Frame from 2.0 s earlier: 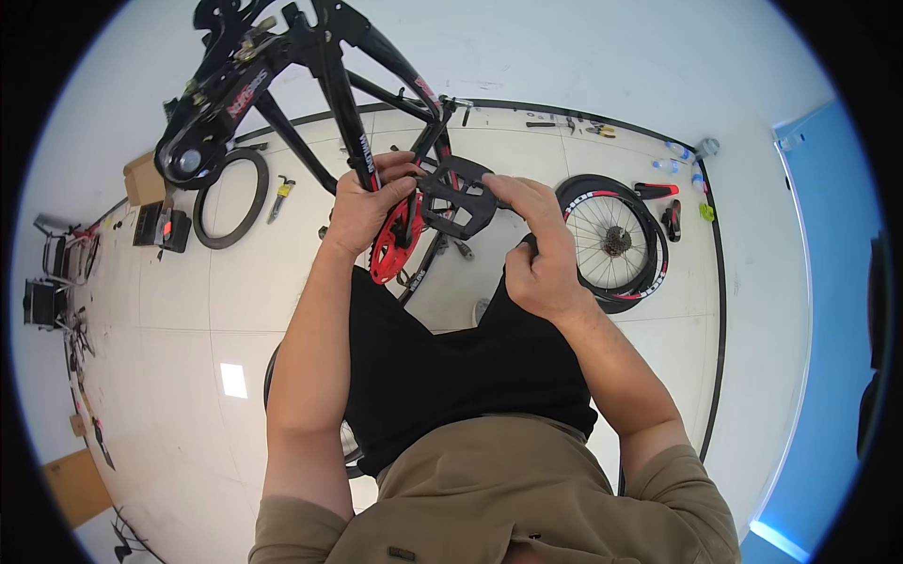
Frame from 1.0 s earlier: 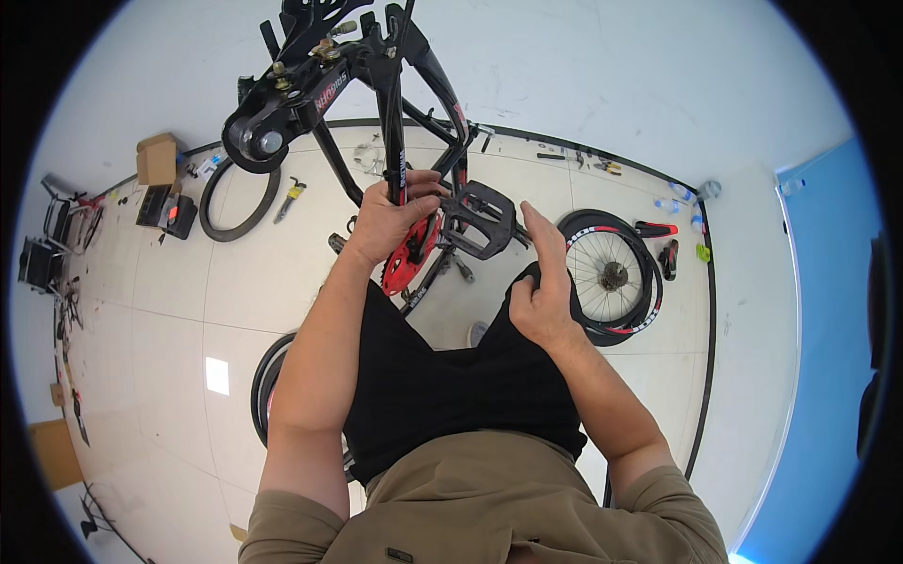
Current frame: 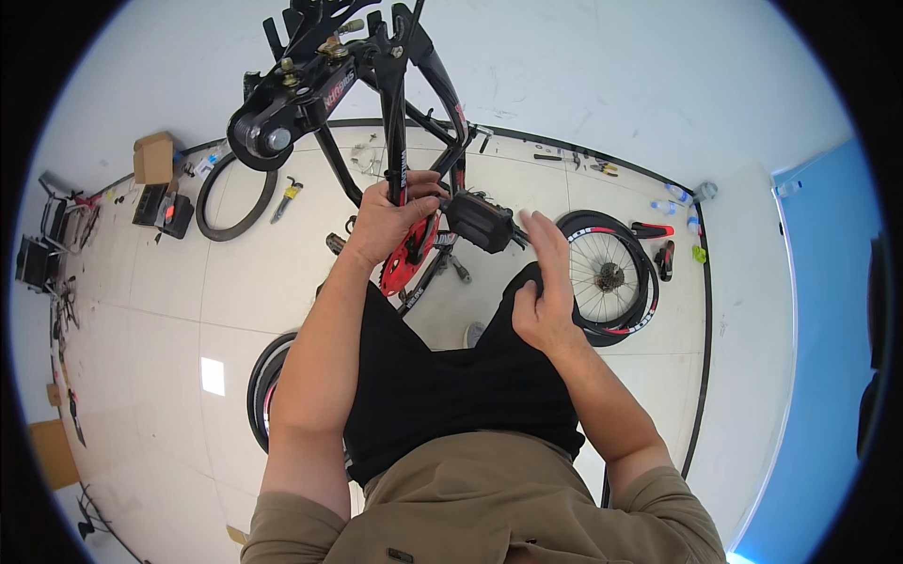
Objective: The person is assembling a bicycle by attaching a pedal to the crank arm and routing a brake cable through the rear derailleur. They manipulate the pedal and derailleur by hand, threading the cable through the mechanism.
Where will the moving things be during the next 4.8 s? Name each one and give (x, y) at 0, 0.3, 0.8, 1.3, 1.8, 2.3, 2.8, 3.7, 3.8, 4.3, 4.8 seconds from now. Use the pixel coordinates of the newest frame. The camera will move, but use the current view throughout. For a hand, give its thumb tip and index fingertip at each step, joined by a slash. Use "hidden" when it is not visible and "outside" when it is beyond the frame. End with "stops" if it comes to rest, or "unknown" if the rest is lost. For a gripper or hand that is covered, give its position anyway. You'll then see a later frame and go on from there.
right hand: (539, 283)/(531, 219) (538, 270)/(534, 213) (543, 275)/(539, 214) (538, 280)/(524, 224) (523, 286)/(495, 269) (533, 271)/(516, 224) (532, 275)/(515, 235) (542, 266)/(551, 209) (545, 268)/(552, 209) (525, 294)/(504, 238) (541, 278)/(535, 215)

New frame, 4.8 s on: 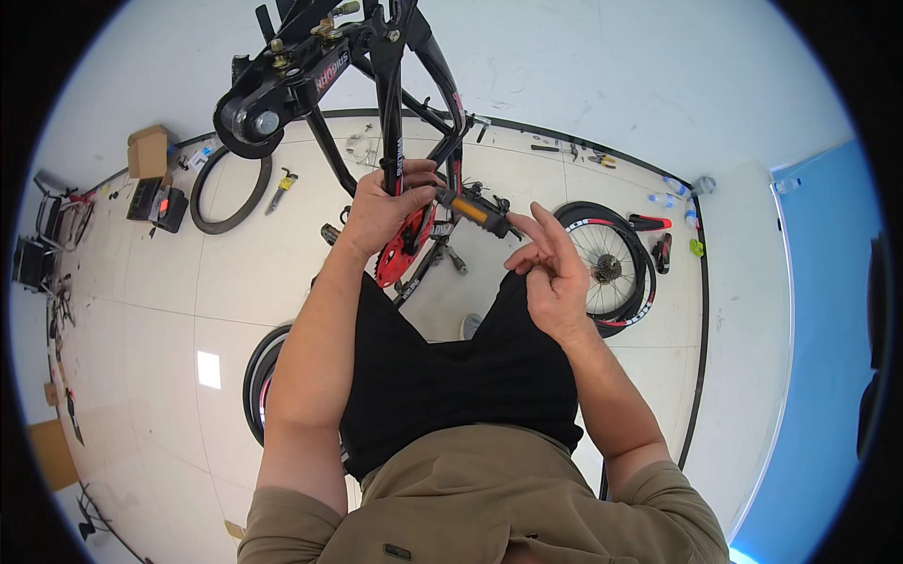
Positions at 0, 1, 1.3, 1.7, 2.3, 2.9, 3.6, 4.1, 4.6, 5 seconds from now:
right hand: (540, 269)/(535, 205) (528, 279)/(501, 242) (550, 260)/(540, 203) (533, 269)/(533, 203) (540, 267)/(554, 207) (532, 270)/(537, 218) (531, 268)/(537, 214) (523, 276)/(521, 216) (525, 269)/(535, 205) (520, 276)/(514, 222)

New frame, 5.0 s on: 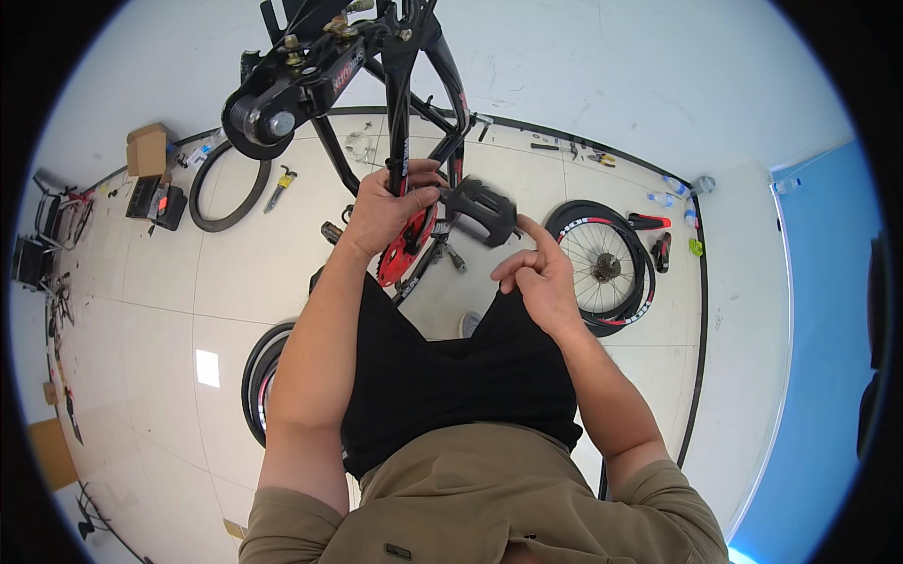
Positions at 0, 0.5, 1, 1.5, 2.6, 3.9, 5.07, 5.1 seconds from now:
right hand: (521, 276)/(515, 221) (530, 266)/(538, 212) (532, 275)/(514, 222) (522, 275)/(516, 228) (533, 264)/(532, 215) (512, 284)/(487, 267) (508, 256)/(521, 204) (504, 253)/(518, 204)

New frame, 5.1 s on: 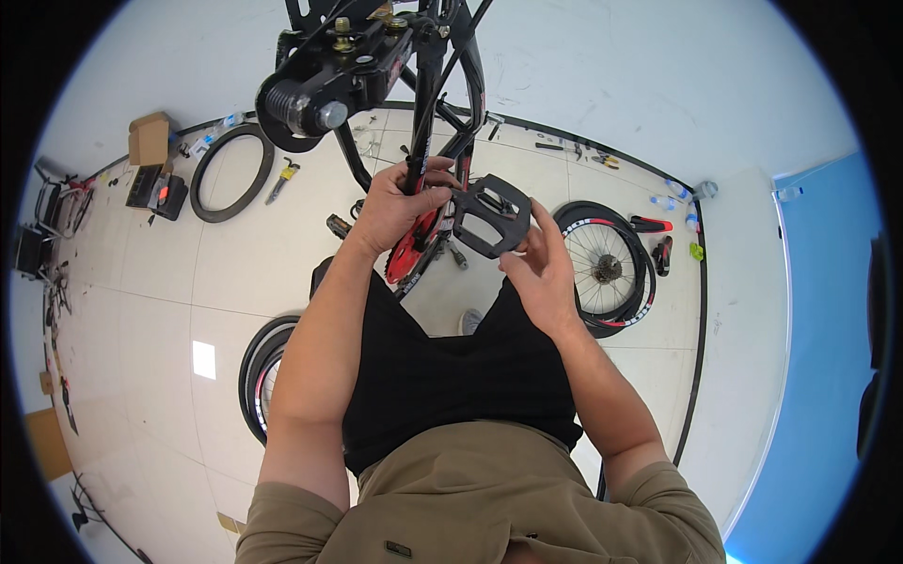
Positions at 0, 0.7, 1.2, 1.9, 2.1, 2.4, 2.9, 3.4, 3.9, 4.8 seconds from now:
black bicycle pedal: (491, 216) (490, 214) (486, 216) (476, 218) (469, 220) (474, 216) (479, 224) (450, 250) (440, 255) (438, 251)
black bicycle frame with red chainring: (422, 120) (416, 119) (413, 113) (385, 120) (381, 119) (381, 114) (399, 116) (391, 113) (386, 114) (375, 115)
left hand: (447, 193)/(451, 165) (448, 204)/(462, 164) (444, 204)/(458, 160) (442, 195)/(448, 163) (431, 206)/(438, 162) (434, 203)/(441, 163) (400, 225)/(374, 203) (410, 233)/(408, 200) (405, 231)/(415, 213) (402, 225)/(412, 215)
right hand: (512, 252)/(527, 204) (503, 221)/(494, 211) (498, 226)/(494, 209) (501, 277)/(522, 221) (497, 283)/(514, 230) (508, 271)/(512, 225) (493, 262)/(494, 239) (479, 280)/(475, 266) (498, 295)/(501, 253) (506, 313)/(496, 286)

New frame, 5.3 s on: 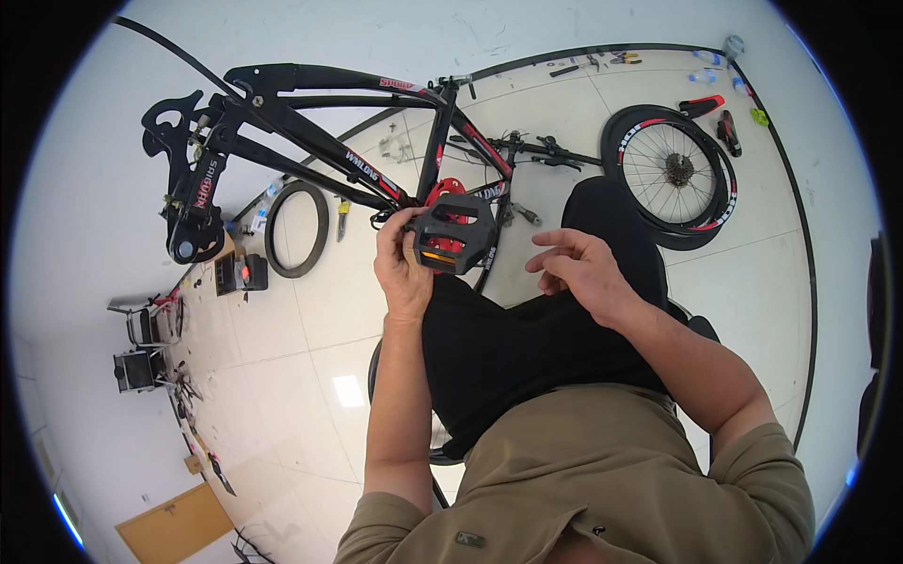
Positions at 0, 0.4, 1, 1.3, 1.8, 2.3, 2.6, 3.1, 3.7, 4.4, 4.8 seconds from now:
black bicycle pedal: (454, 234) (455, 236) (460, 232) (456, 232) (462, 231) (464, 234) (463, 233) (463, 233) (466, 234) (471, 227) (475, 226)
black bicycle frame with red chainring: (334, 149) (335, 152) (336, 149) (335, 150) (344, 147) (345, 146) (343, 146) (346, 146) (351, 143) stops
left hand: (413, 229)/(413, 213) (415, 231)/(418, 215) (420, 231)/(427, 212) (414, 231)/(405, 201) (423, 232)/(409, 194) (425, 234)/(417, 194) (423, 228)/(416, 194) (422, 224)/(416, 193) (426, 228)/(409, 190) (430, 229)/(427, 188) (430, 228)/(432, 192)

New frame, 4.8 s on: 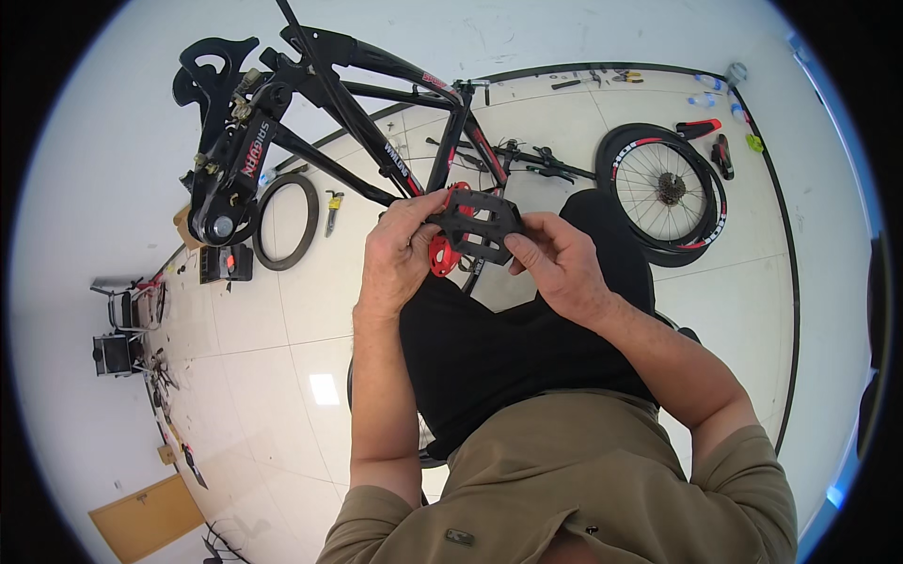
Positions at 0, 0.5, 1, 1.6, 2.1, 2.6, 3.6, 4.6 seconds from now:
left hand: (434, 225)/(441, 188) (435, 226)/(433, 178) (440, 227)/(447, 187) (436, 235)/(437, 186) (433, 224)/(439, 192) (436, 222)/(436, 188) (430, 219)/(443, 182) (431, 227)/(461, 173)
right hand: (511, 241)/(512, 228) (521, 221)/(508, 219) (513, 258)/(508, 216) (525, 262)/(500, 251) (513, 257)/(513, 213) (514, 250)/(510, 226) (522, 226)/(511, 231) (524, 222)/(511, 233)

